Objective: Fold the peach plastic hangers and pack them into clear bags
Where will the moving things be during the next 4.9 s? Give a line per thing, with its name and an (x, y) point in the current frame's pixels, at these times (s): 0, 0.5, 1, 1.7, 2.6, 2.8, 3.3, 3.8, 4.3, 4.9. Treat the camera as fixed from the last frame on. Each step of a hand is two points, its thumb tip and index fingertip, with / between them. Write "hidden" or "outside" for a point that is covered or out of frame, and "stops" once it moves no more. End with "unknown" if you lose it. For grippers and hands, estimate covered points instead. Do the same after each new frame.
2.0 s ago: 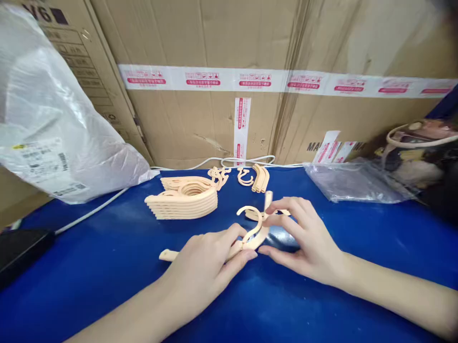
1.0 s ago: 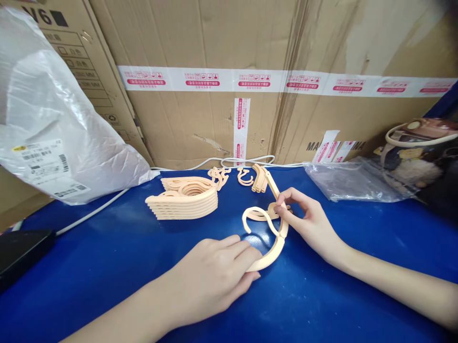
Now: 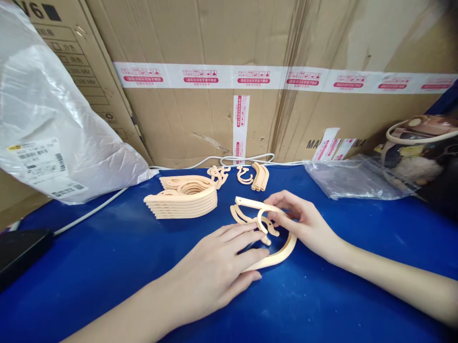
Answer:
peach folding hanger: (272, 235) (278, 227) (279, 218) (286, 218) (282, 221) (282, 221) (281, 224) stops
small peach hanger end piece: (242, 218) (233, 226) (246, 228) (234, 218) (246, 245) (245, 247) (245, 253) (243, 255) stops
small peach hanger end piece: (252, 220) (253, 223) (253, 224) (244, 225) stops
left hand: (259, 272)/(273, 258) (264, 288)/(265, 237) (230, 239)/(248, 229) (238, 224)/(237, 228) (255, 251)/(242, 242) (254, 253)/(244, 242) (251, 250)/(237, 251) (251, 252)/(235, 259) stops
right hand: (271, 212)/(266, 207) (275, 205)/(271, 205) (266, 250)/(271, 248) (272, 253)/(268, 246) (266, 252)/(265, 249) (266, 252)/(266, 252) (266, 254)/(264, 256) (265, 256)/(270, 260) stops

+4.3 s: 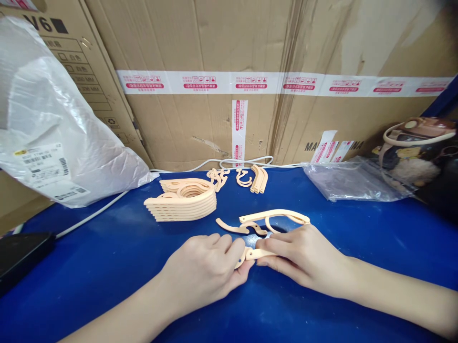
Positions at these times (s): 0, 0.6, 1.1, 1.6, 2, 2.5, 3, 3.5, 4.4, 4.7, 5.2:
peach folding hanger: (278, 228) (277, 228) (276, 223) (267, 223) (269, 231) (273, 226) (272, 227) (268, 226) (264, 265) (253, 282) (241, 274)
small peach hanger end piece: (240, 258) (240, 259) (238, 256) (227, 249) (199, 233) (237, 233) (249, 231) hidden hidden hidden (244, 242)
small peach hanger end piece: (242, 228) (242, 228) (242, 228) (242, 228) (242, 228) (242, 228) (242, 228) (242, 228) (242, 228) (242, 225) (279, 204)
left hand: (248, 253)/(232, 261) (249, 254)/(233, 263) (246, 256)/(234, 271) (238, 244)/(231, 253) (232, 267)/(234, 276) (219, 244)/(249, 249) (227, 251)/(258, 249) (245, 260)/(258, 255) (230, 268)/(259, 282) (230, 269)/(244, 296) (234, 254)/(236, 250)
right hand: (262, 260)/(265, 263) (263, 260)/(265, 262) (261, 267)/(251, 244) (276, 209)/(272, 215) (274, 214)/(263, 214) (276, 207)/(273, 212) (274, 210)/(275, 213) (274, 211)/(273, 218) (268, 224)/(256, 225) (264, 234)/(259, 227) (290, 183)/(285, 185)

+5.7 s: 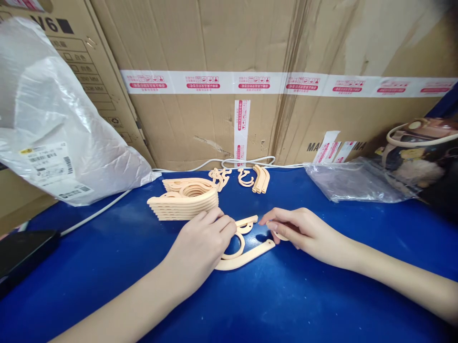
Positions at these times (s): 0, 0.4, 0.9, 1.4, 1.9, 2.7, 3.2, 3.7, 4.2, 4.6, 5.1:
peach folding hanger: (238, 246) (248, 239) (249, 237) (249, 235) (250, 235) (251, 238) (252, 240) (243, 263) (243, 264) (240, 262) (258, 253)
small peach hanger end piece: (244, 228) hidden hidden hidden hidden (250, 228) (249, 231) (245, 221) (238, 217) (236, 216) (242, 235)
small peach hanger end piece: (279, 234) (271, 210) (273, 223) (275, 227) (276, 229) (277, 232) (284, 244) (287, 264) (273, 261) (244, 268) (257, 227)
left hand: (232, 230)/(233, 234) (250, 249)/(253, 245) (254, 256)/(249, 258) (253, 250)/(255, 246) (253, 253)/(265, 247) (252, 254)/(269, 241) (253, 258)/(265, 244) (243, 245)/(250, 238) (244, 244)/(247, 237) (242, 235)/(247, 236) (231, 239)/(255, 227)
right hand: (269, 224)/(261, 230) (270, 217)/(257, 208) (273, 219)/(280, 235) (267, 235)/(281, 239) (272, 238)/(283, 241) (273, 241)/(282, 241) (271, 247)/(281, 246) (282, 258)/(264, 274) (276, 264)/(259, 268) (280, 292)/(245, 276) (273, 228)/(259, 222)

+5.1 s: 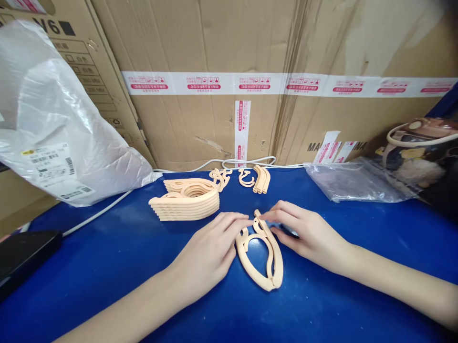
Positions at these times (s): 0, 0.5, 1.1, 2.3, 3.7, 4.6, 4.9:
peach folding hanger: (260, 253) (261, 247) (256, 225) (202, 172) (188, 186) stops
small peach hanger end piece: (258, 228) (251, 255) (245, 234) hidden hidden hidden hidden
left hand: (233, 240)/(256, 227) (258, 278)/(258, 222) (253, 253)/(248, 209) (202, 185)/(198, 152) (188, 197)/(188, 171) stops
right hand: (274, 228)/(261, 223) (270, 238)/(257, 205) (273, 213)/(277, 227) (272, 254)/(254, 229) unknown

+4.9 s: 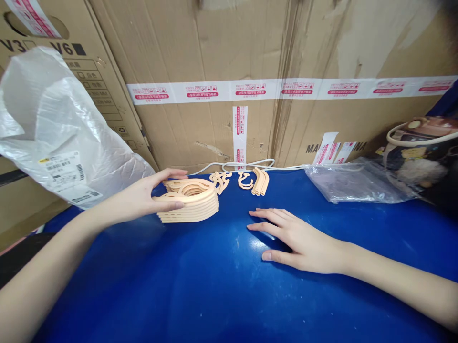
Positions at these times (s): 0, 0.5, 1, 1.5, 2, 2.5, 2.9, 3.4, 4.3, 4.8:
pair of curved peach hanger arms: (264, 182) (264, 182) (264, 182) (264, 182) (263, 182) (268, 182) (268, 183) (289, 196) (265, 261) (266, 262)
left hand: (186, 200)/(187, 176) (187, 199)/(188, 176) (183, 204)/(187, 176) (252, 269)/(269, 257) (256, 273)/(260, 234) (254, 273)/(257, 235) (255, 275)/(257, 235) (255, 275)/(258, 236) (244, 270)/(238, 260) (247, 274)/(231, 261)
right hand: (264, 260)/(248, 229) (264, 261)/(247, 230) (262, 261)/(247, 231) (262, 241)/(250, 224) (255, 173)/(267, 171) (269, 175)/(272, 169) (263, 177)/(270, 172) (282, 192)/(281, 182) (240, 189)/(246, 188) (241, 191)/(242, 192)

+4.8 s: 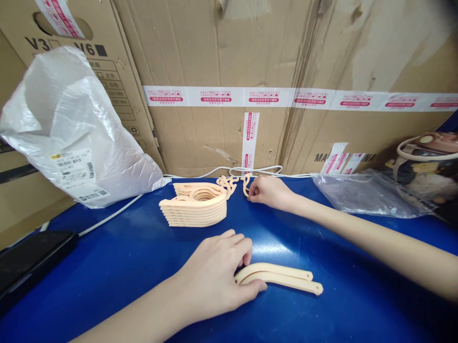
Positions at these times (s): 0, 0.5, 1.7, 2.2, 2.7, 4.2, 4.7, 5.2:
peach hanger hook: (246, 190) (279, 239) (288, 249) stops
pair of small peach hanger end pieces: (225, 183) (225, 183) (223, 182) (222, 182) (221, 182) (262, 178) (259, 240) (254, 228)
left hand: (262, 288)/(245, 272) (262, 281)/(246, 274) (259, 287)/(240, 270) (260, 283)/(239, 271) (260, 285)/(238, 272) (269, 291)/(239, 275) (262, 262)/(259, 228) (236, 229)/(242, 228)
right hand: (250, 198)/(251, 198) (285, 245)/(289, 251) (226, 179)/(218, 182) (224, 180)/(217, 180) (221, 184)/(218, 180) (271, 180)/(266, 180) (267, 239)/(254, 236) (263, 228)/(245, 209)

